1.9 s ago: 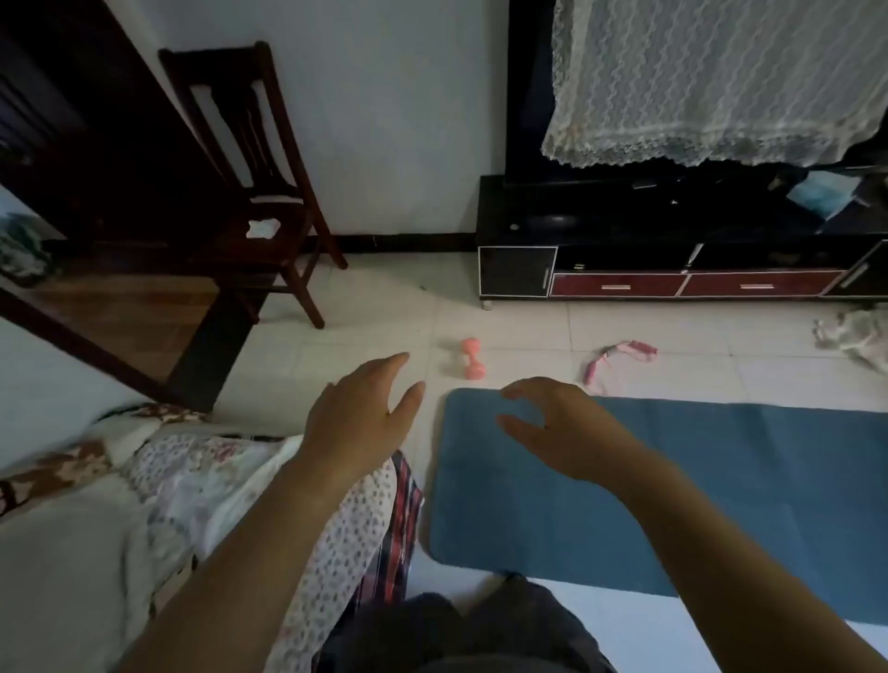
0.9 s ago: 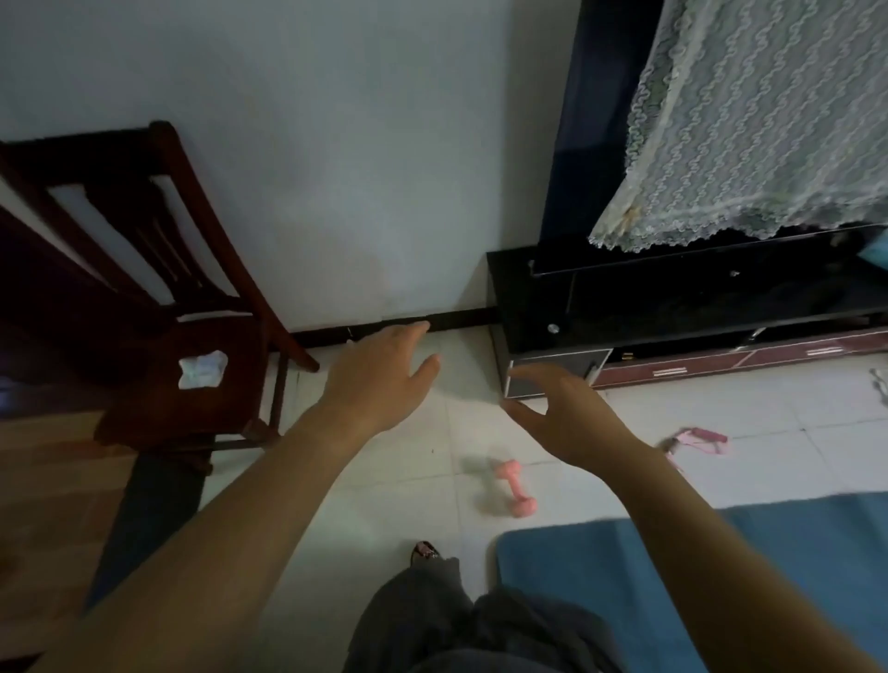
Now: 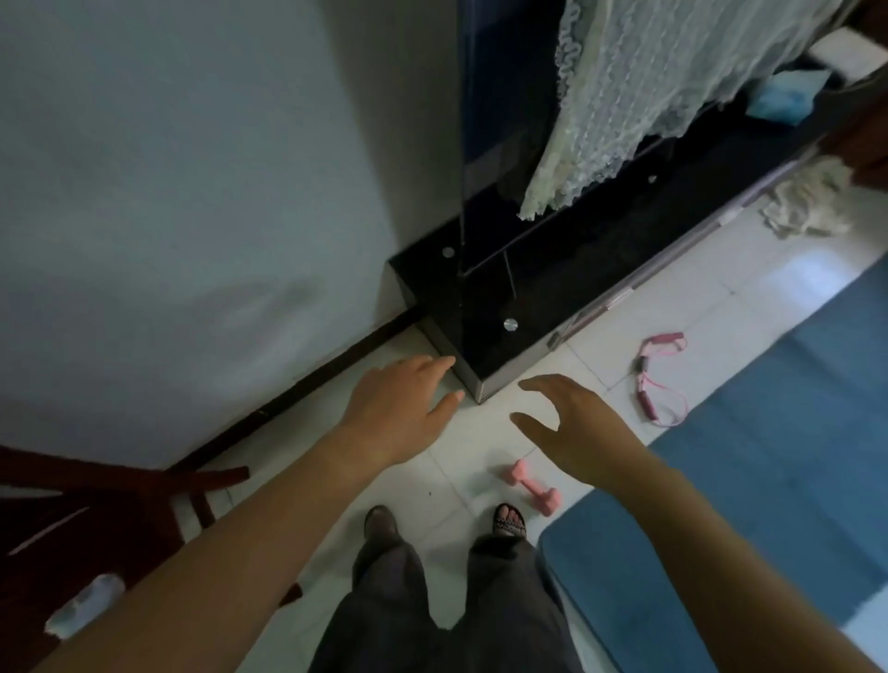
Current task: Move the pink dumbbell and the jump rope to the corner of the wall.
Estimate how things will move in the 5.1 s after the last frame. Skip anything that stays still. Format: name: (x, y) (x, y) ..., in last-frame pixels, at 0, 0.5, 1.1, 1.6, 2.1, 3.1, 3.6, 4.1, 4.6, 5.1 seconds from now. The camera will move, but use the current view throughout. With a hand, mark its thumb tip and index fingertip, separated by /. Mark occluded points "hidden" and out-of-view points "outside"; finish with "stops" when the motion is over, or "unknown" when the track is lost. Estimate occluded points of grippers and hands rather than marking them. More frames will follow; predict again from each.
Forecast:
pink dumbbell: (533, 487) (533, 487) (533, 487) (533, 487) (532, 489) (483, 452) (444, 430) (384, 439) (356, 442) (349, 437)
left hand: (461, 387)/(454, 346) (508, 424)/(513, 402) (528, 447)/(531, 434) (528, 473)/(534, 461) (518, 490)/(532, 467) (465, 463)/(473, 439) (427, 439)/(434, 415) (376, 448)/(370, 431) (347, 451)/(338, 437) (340, 450)/(326, 439)
right hand: (512, 410)/(514, 378) (528, 444)/(539, 426) (532, 459)/(542, 449) (537, 484)/(550, 474) (531, 507)/(550, 487) (494, 471)/(494, 443) (456, 445)/(455, 419) (397, 448)/(387, 423) (373, 446)/(361, 424) (364, 439)/(358, 418)

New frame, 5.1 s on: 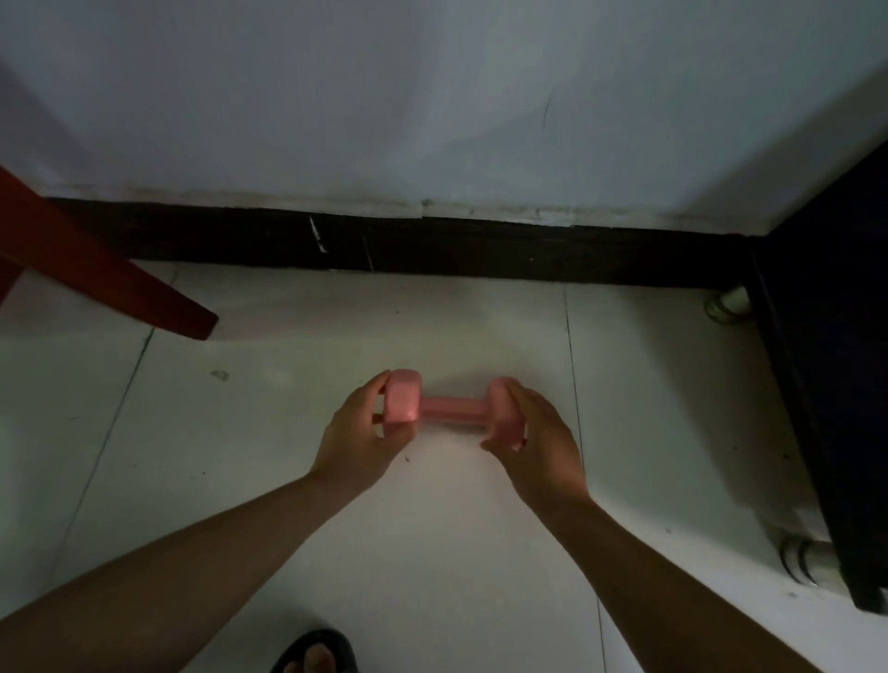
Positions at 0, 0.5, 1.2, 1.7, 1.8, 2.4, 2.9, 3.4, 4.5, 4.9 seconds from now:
pink dumbbell: (454, 409) (420, 327) (417, 310) stops
left hand: (414, 424)/(398, 372) (388, 337)/(377, 289) (423, 288)/(417, 257) (748, 484)/(761, 441) (800, 544)/(817, 502) outside outside outside outside outside
right hand: (481, 441)/(500, 383) (453, 350)/(459, 312) (507, 328)/(533, 291) (839, 614)/(845, 546) outside outside outside outside outside outside

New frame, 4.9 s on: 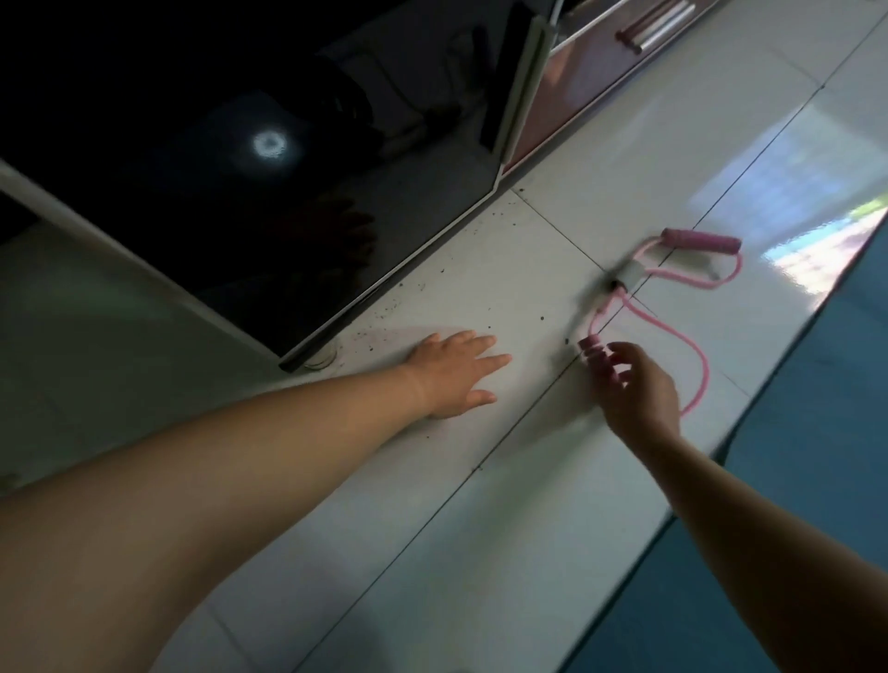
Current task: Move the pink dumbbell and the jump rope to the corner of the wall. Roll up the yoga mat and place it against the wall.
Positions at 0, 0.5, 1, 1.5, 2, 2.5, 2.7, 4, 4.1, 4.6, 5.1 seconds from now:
pink jump rope with foam handles: (626, 290) (455, 395) (71, 455) outside outside outside outside hidden hidden hidden hidden
left hand: (496, 390)/(508, 346) (339, 513)/(384, 442) outside outside outside outside (61, 428)/(79, 368) outside/(641, 632) outside/(703, 661) outside outside
right hand: (597, 363)/(603, 349) (431, 507)/(425, 478) (12, 522)/outside outside outside (17, 428)/(59, 377) (100, 449)/(145, 401) outside outside outside outside

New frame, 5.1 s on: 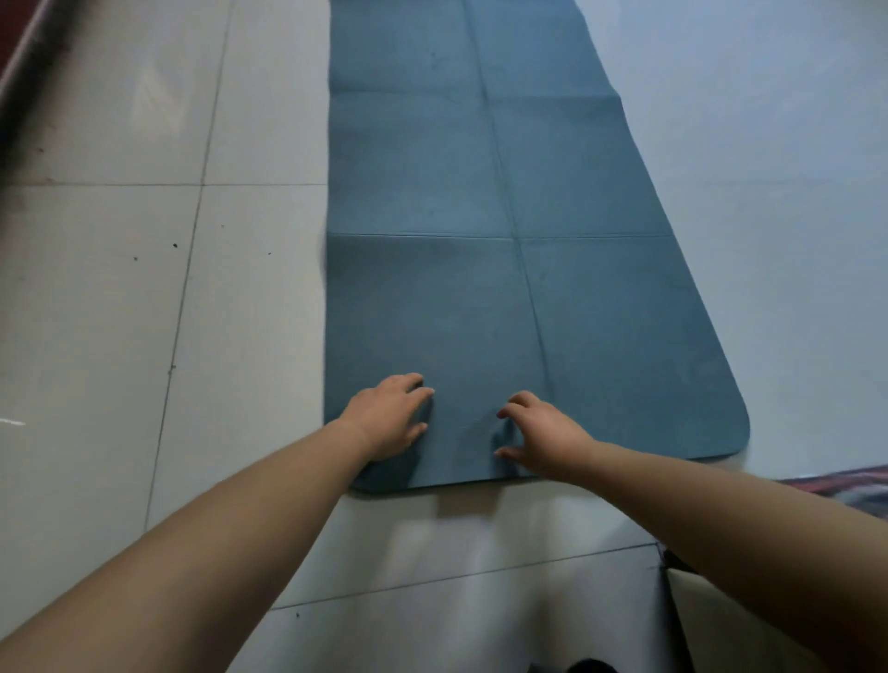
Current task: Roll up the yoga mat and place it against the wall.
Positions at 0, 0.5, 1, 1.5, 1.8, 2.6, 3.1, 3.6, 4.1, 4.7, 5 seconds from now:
blue and green yoga mat: (488, 132) (488, 132) (488, 117) (484, 99) (487, 101) (471, 95) (463, 93) (446, 117) stops
left hand: (428, 421)/(433, 381) (420, 448)/(424, 402) (458, 423)/(454, 406) (438, 339)/(428, 328) (425, 302)/(429, 286) (387, 297)/(389, 279) (346, 350)/(340, 345) (300, 387)/(301, 383) (339, 329)/(341, 307) (348, 303)/(354, 276) (360, 376)/(391, 310)
right hand: (493, 449)/(497, 410) (470, 483)/(465, 418) (483, 424)/(484, 421) (504, 343)/(511, 337) (518, 304)/(522, 291) (485, 317)/(495, 299) (487, 348)/(497, 333) (437, 393)/(452, 380) (437, 356)/(448, 334) (431, 339)/(425, 295) (424, 343)/(417, 301)

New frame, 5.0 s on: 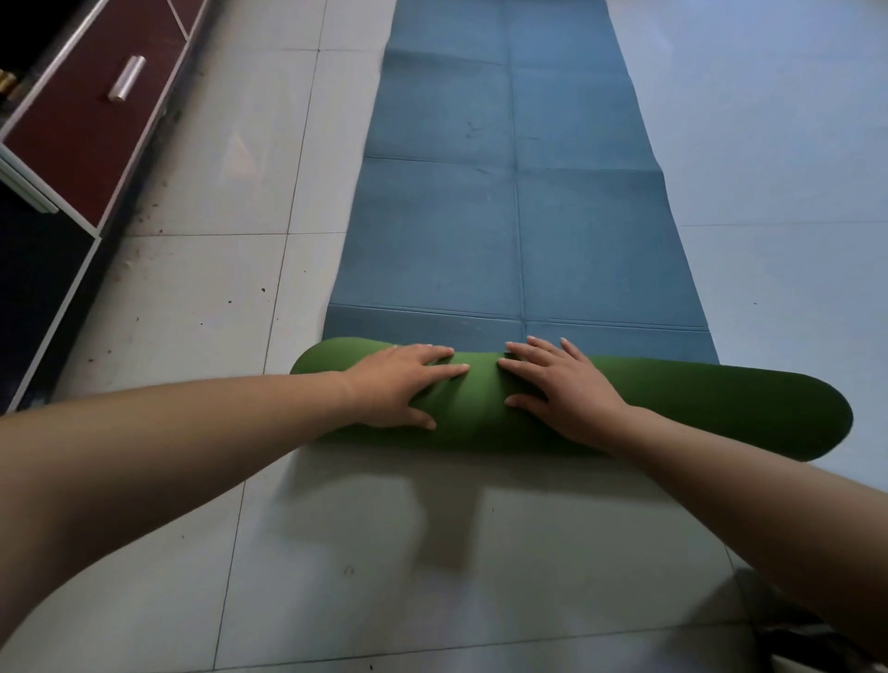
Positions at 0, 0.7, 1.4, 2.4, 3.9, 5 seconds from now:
blue and green yoga mat: (516, 169) (519, 168) (518, 167) (501, 206) (482, 222) (489, 230)
left hand: (440, 423)/(469, 358) (453, 360)/(460, 313) (453, 384)/(469, 315) (402, 423)/(442, 380) (420, 416)/(426, 371) (444, 404)/(448, 364)
right hand: (504, 394)/(495, 351) (515, 375)/(521, 313) (521, 383)/(521, 321) (512, 431)/(495, 385) (480, 394)/(501, 357) (486, 397)/(497, 364)

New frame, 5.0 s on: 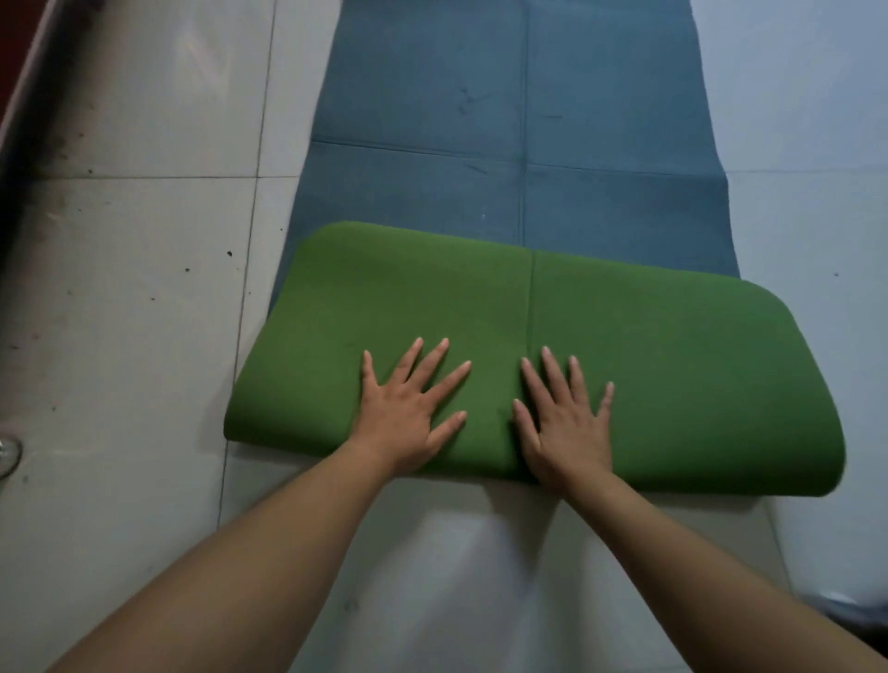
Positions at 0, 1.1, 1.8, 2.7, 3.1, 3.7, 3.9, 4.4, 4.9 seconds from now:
blue and green yoga mat: (526, 180) (522, 193) (526, 188) (632, 71) (572, 34) (512, 17) outside outside outside
left hand: (463, 410)/(467, 355) (460, 397)/(468, 351) (477, 460)/(491, 394) (513, 173)/(514, 147) (508, 131)/(510, 116) (498, 64)/(508, 46) (477, 34)/(484, 17) (498, 23)/outside (518, 36)/outside
right hand: (515, 399)/(526, 354) (509, 453)/(505, 391) (543, 466)/(534, 420) (644, 205)/(639, 134) (612, 142)/(622, 89) (583, 58)/(598, 41) (537, 27)/outside (552, 31)/outside (581, 17)/outside

